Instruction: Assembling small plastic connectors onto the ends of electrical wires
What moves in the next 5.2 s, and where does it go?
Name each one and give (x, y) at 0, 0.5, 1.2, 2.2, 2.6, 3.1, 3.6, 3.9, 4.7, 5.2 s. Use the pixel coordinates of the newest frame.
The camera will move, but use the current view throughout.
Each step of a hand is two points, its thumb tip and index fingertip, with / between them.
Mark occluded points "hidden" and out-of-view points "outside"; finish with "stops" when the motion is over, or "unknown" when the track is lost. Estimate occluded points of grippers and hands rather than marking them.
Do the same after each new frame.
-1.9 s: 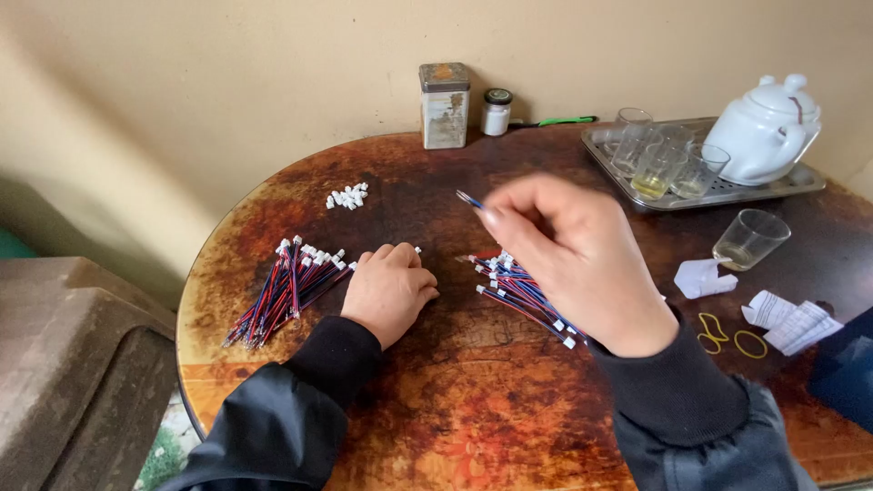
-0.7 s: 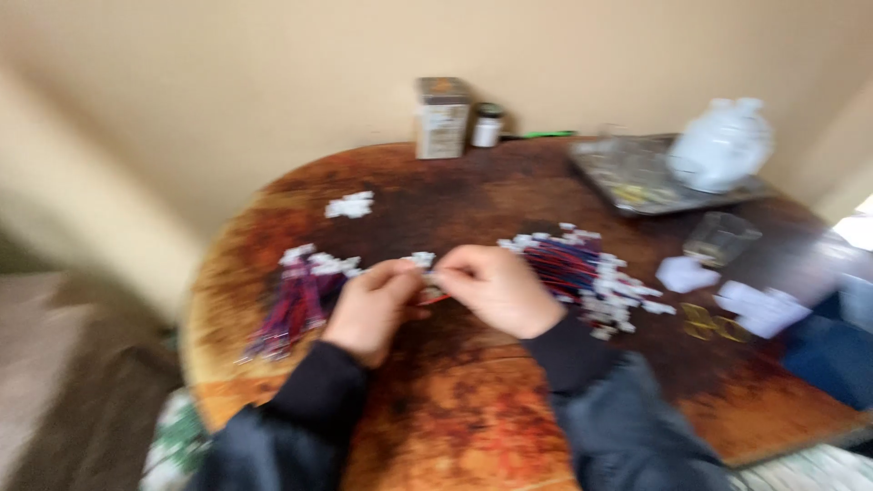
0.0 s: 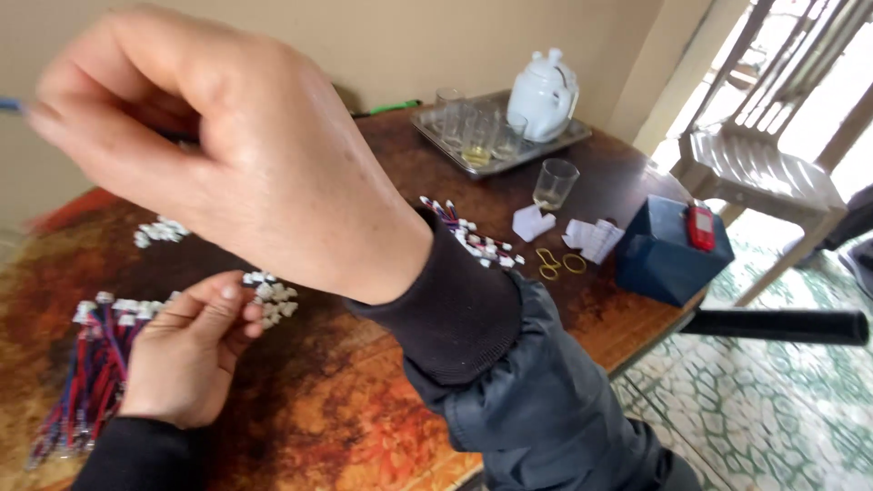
red and blue wire pair: (22, 109) (278, 281) (279, 295) (281, 298) (280, 297) (279, 298) (280, 294) (276, 296) (278, 302) (276, 305)
small white plastic connector: (248, 278) (249, 274) (260, 290) (262, 292) (270, 288) (268, 289) (263, 286) (256, 290) (263, 294) (265, 291)
left hand: (235, 292)/(239, 283) (241, 295)/(247, 275) (249, 289)/(262, 278) (253, 288)/(267, 280) (260, 288)/(272, 291) (258, 286)/(269, 291) (253, 285)/(267, 289) (241, 289)/(259, 279) (251, 291)/(266, 281) (253, 291)/(261, 280)
right hand: (136, 186)/(216, 213) (277, 267)/(270, 268) (278, 278)/(280, 287) (279, 279)/(283, 291) (280, 278)/(282, 290) (276, 280)/(277, 292) (278, 277)/(281, 288) (279, 280)/(281, 293) (277, 284)/(282, 293) (279, 287)/(285, 295)

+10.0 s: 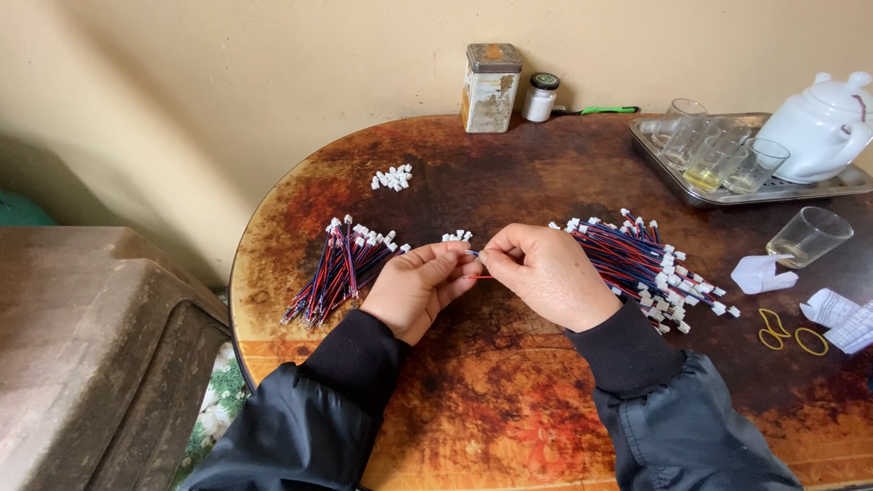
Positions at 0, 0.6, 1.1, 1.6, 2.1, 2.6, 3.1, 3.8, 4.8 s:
left hand: (456, 251)/(467, 249) (447, 247)/(461, 250) (456, 256)/(460, 249) (453, 257)/(455, 237) (461, 262)/(459, 237) (462, 260)/(459, 239) (466, 264)/(460, 241) (470, 267)/(462, 246) (462, 256)/(459, 241)

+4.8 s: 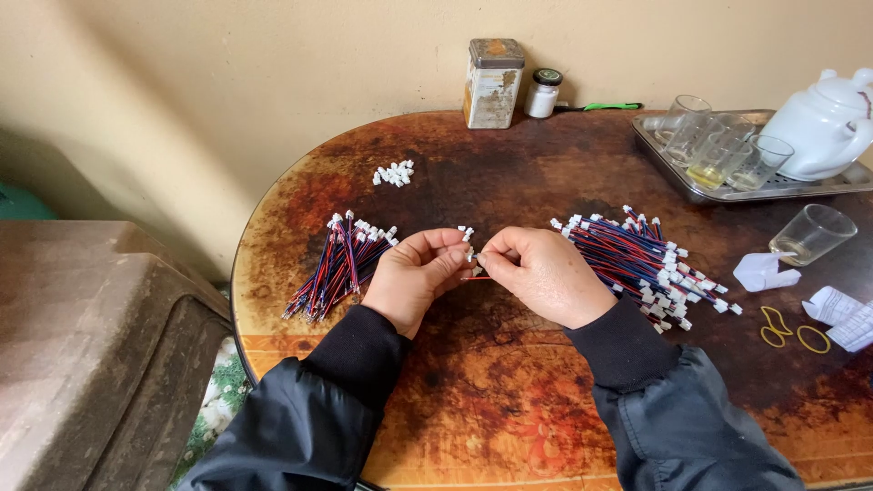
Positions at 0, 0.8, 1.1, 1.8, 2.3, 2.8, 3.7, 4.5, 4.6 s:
red and blue wire pair: (482, 270) (472, 251) (466, 250) (475, 253) (474, 258) (470, 257) (555, 247) hidden hidden
small white plastic connector: (469, 252) (460, 247) (457, 248) (460, 251) (466, 253) (465, 252) (524, 244) hidden hidden
left hand: (463, 252)/(461, 237) (455, 246)/(452, 237) (451, 245)/(449, 239) (457, 250)/(458, 240) (459, 251)/(460, 241) (460, 253)/(458, 244) (378, 261)/(336, 253) (352, 270)/(351, 247) (351, 274)/(351, 254)
right hand: (487, 253)/(484, 262) (481, 251)/(473, 251) (471, 256)/(469, 258) (488, 255)/(495, 263) (486, 257)/(491, 264) (477, 256)/(484, 264) (541, 233)/(543, 235) (393, 200)/(399, 202) (389, 199)/(396, 202)

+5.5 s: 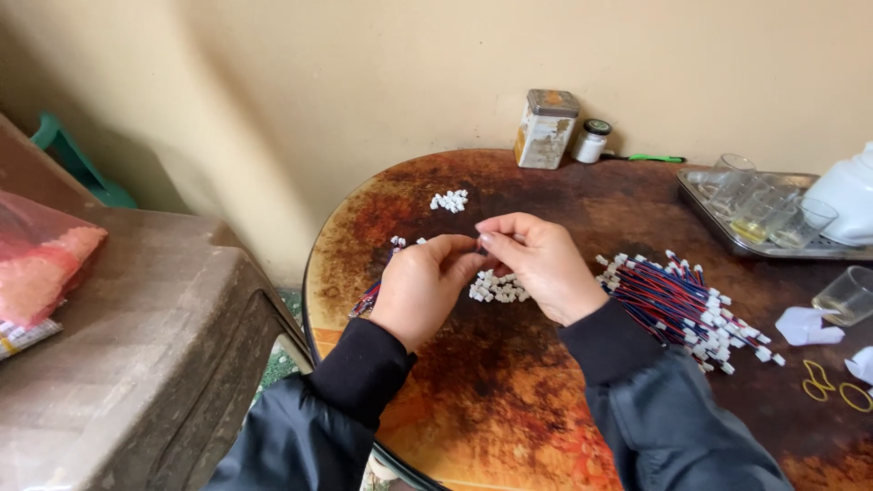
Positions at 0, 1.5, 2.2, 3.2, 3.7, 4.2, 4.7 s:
red and blue wire pair: (482, 247) (525, 288) (520, 284) (555, 283) (558, 281) (556, 283) (541, 308)
left hand: (479, 260)/(475, 248) (511, 290)/(509, 293) (509, 281)/(509, 287) (526, 301)/(524, 300) (522, 284)/(528, 277) (529, 273)/(522, 275) (510, 279)/(521, 287)
right hand: (485, 235)/(483, 228) (540, 289)/(536, 298) (531, 281)/(526, 296) (564, 273)/(558, 277) (567, 270)/(561, 275) (565, 274)/(559, 280) (544, 291)/(540, 304)

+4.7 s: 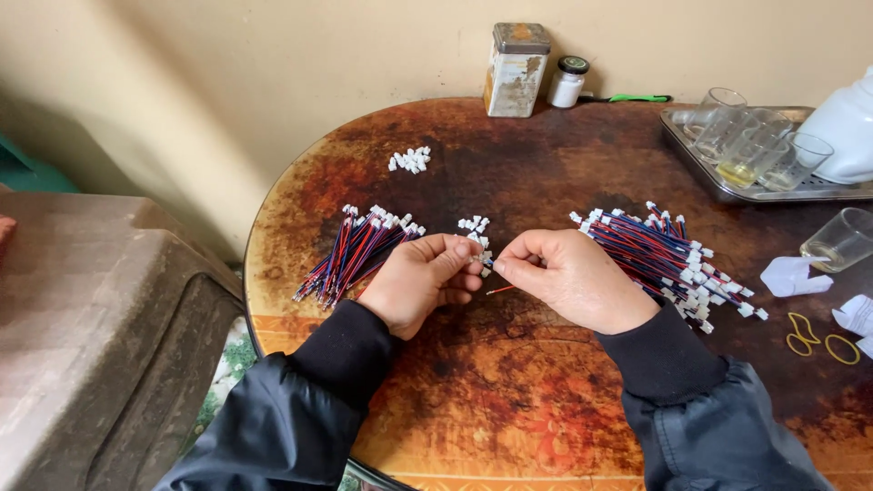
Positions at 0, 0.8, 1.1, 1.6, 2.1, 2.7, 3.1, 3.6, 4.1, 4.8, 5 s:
small white plastic connector: (476, 250) (488, 259) stops
left hand: (468, 245)/(482, 253) (482, 262)/(482, 260) (483, 262)/(482, 264) (478, 256)/(482, 266) (480, 258)/(482, 268) (479, 262)/(480, 269) (480, 261)/(481, 270) stops

